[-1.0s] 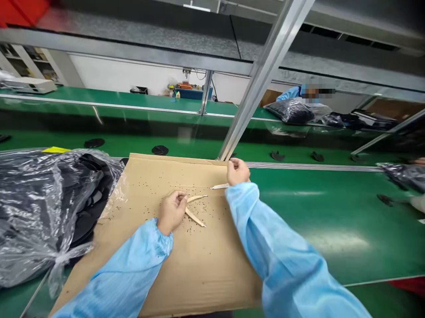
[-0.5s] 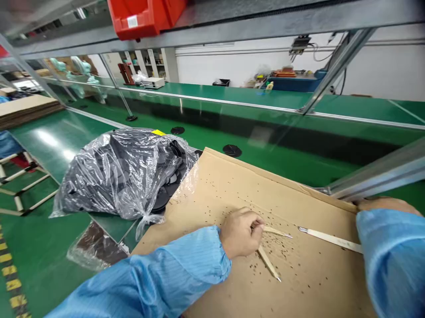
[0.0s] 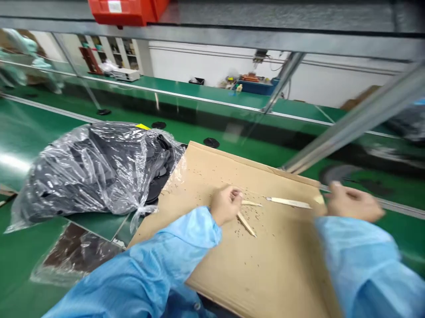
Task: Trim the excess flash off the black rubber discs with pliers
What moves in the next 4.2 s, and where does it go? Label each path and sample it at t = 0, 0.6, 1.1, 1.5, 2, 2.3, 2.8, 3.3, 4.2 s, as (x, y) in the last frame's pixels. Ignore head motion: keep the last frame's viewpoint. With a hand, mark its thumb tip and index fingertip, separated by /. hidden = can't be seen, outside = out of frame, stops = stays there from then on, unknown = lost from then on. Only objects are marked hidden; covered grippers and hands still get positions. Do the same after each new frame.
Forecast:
cream-handled cutting pliers: (244, 214) (237, 208) (253, 201) (251, 202) (257, 203) (251, 204) (241, 209) (239, 213) (239, 213)
curved black plastic part: (339, 174) (231, 188) (238, 192) (236, 192) (237, 188) (237, 189) (235, 200) (233, 201) (236, 203)
left hand: (242, 195)/(241, 193) (236, 186)/(230, 184) (241, 190)/(237, 182) (240, 191)/(235, 183) (240, 187)/(229, 183) (232, 180)/(228, 179) (239, 189)/(240, 189) (238, 189)/(240, 190) (240, 192)/(242, 193)
right hand: (336, 180)/(335, 187) (235, 213)/(238, 199) (249, 206)/(253, 193) (248, 206)/(250, 196) (253, 205)/(256, 197) (247, 208)/(249, 199) (238, 214)/(238, 202) (236, 218)/(232, 207) (238, 219)/(233, 207)

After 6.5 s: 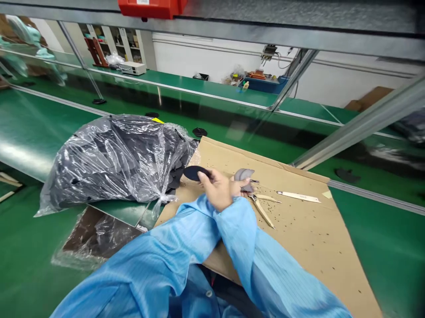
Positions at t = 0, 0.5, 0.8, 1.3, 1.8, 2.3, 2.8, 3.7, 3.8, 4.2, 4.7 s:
curved black plastic part: (246, 177) (243, 177) (249, 185) (248, 187) (249, 188) (252, 188) (255, 189) hidden hidden hidden hidden
black rubber disc: (197, 173) (276, 191) (256, 189) (256, 189) (257, 190) (254, 183) (257, 185) (248, 145) (233, 141) stops
right hand: (200, 174)/(198, 173) (277, 186)/(277, 185) (260, 187)/(261, 179) (261, 188)/(259, 204) (261, 190)/(259, 203) (261, 193)/(254, 185) (264, 192)/(254, 184) (261, 190)/(252, 187) (260, 190)/(252, 187) (254, 190)/(249, 186) (244, 193)/(241, 190)

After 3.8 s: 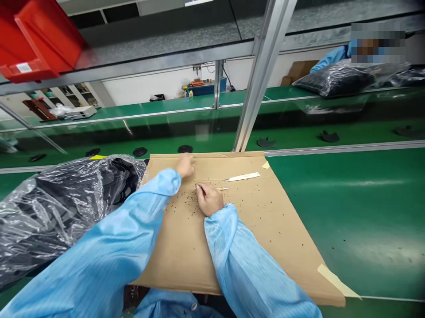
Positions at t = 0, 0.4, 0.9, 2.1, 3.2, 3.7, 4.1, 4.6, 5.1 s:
bunch of black rubber discs: hidden hidden hidden hidden (140, 186) (145, 195) (152, 196) (149, 195) (158, 198)
left hand: (192, 165)/(195, 156) (189, 189)/(190, 184) (189, 195)/(194, 189) (183, 193)/(185, 185) (144, 190)/(136, 178) (137, 172)/(124, 166) (156, 189)/(149, 180) (140, 177)/(131, 172) (156, 179)/(149, 171)
right hand: (198, 186)/(193, 186) (194, 188)/(194, 186) (187, 194)/(190, 192) (185, 195)/(186, 196) stops

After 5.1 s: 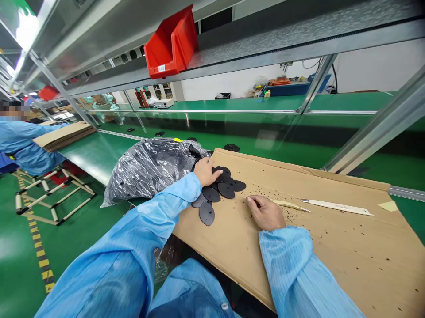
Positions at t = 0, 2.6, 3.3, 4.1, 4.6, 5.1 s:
bunch of black rubber discs: (218, 188) (225, 184) stops
left hand: (221, 171)/(214, 162) (272, 203)/(269, 198) (270, 204)/(275, 205) (273, 215)/(276, 206) (271, 206)/(277, 207) (271, 205)/(276, 204)
right hand: (249, 198)/(245, 200) (252, 204)/(247, 202) (251, 204)/(250, 212) (248, 198)/(243, 207) (248, 197)/(242, 203) unknown

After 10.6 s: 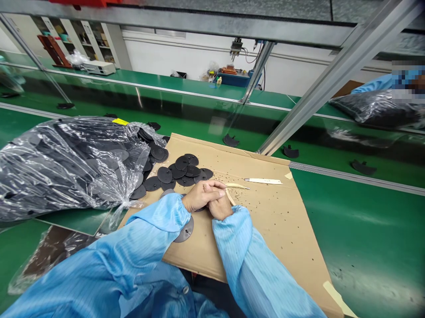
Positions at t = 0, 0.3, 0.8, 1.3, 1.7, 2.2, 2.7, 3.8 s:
curved black plastic part: (230, 140) (230, 140) (230, 140) (226, 139) (204, 164) (201, 173) (205, 175) (206, 176)
left hand: (225, 194)/(226, 190) (225, 193)/(226, 190) (207, 171)/(210, 173) (207, 172)/(210, 176) (203, 165)/(198, 164) (202, 167)/(201, 165) (206, 169)/(205, 164) (207, 169)/(205, 165)
right hand: (205, 185)/(198, 193) (205, 185)/(199, 193) (220, 146)/(223, 147) (225, 142)/(229, 136) (211, 163)/(213, 155) (228, 185)/(230, 176) (220, 188)/(223, 177) (223, 188)/(223, 182)

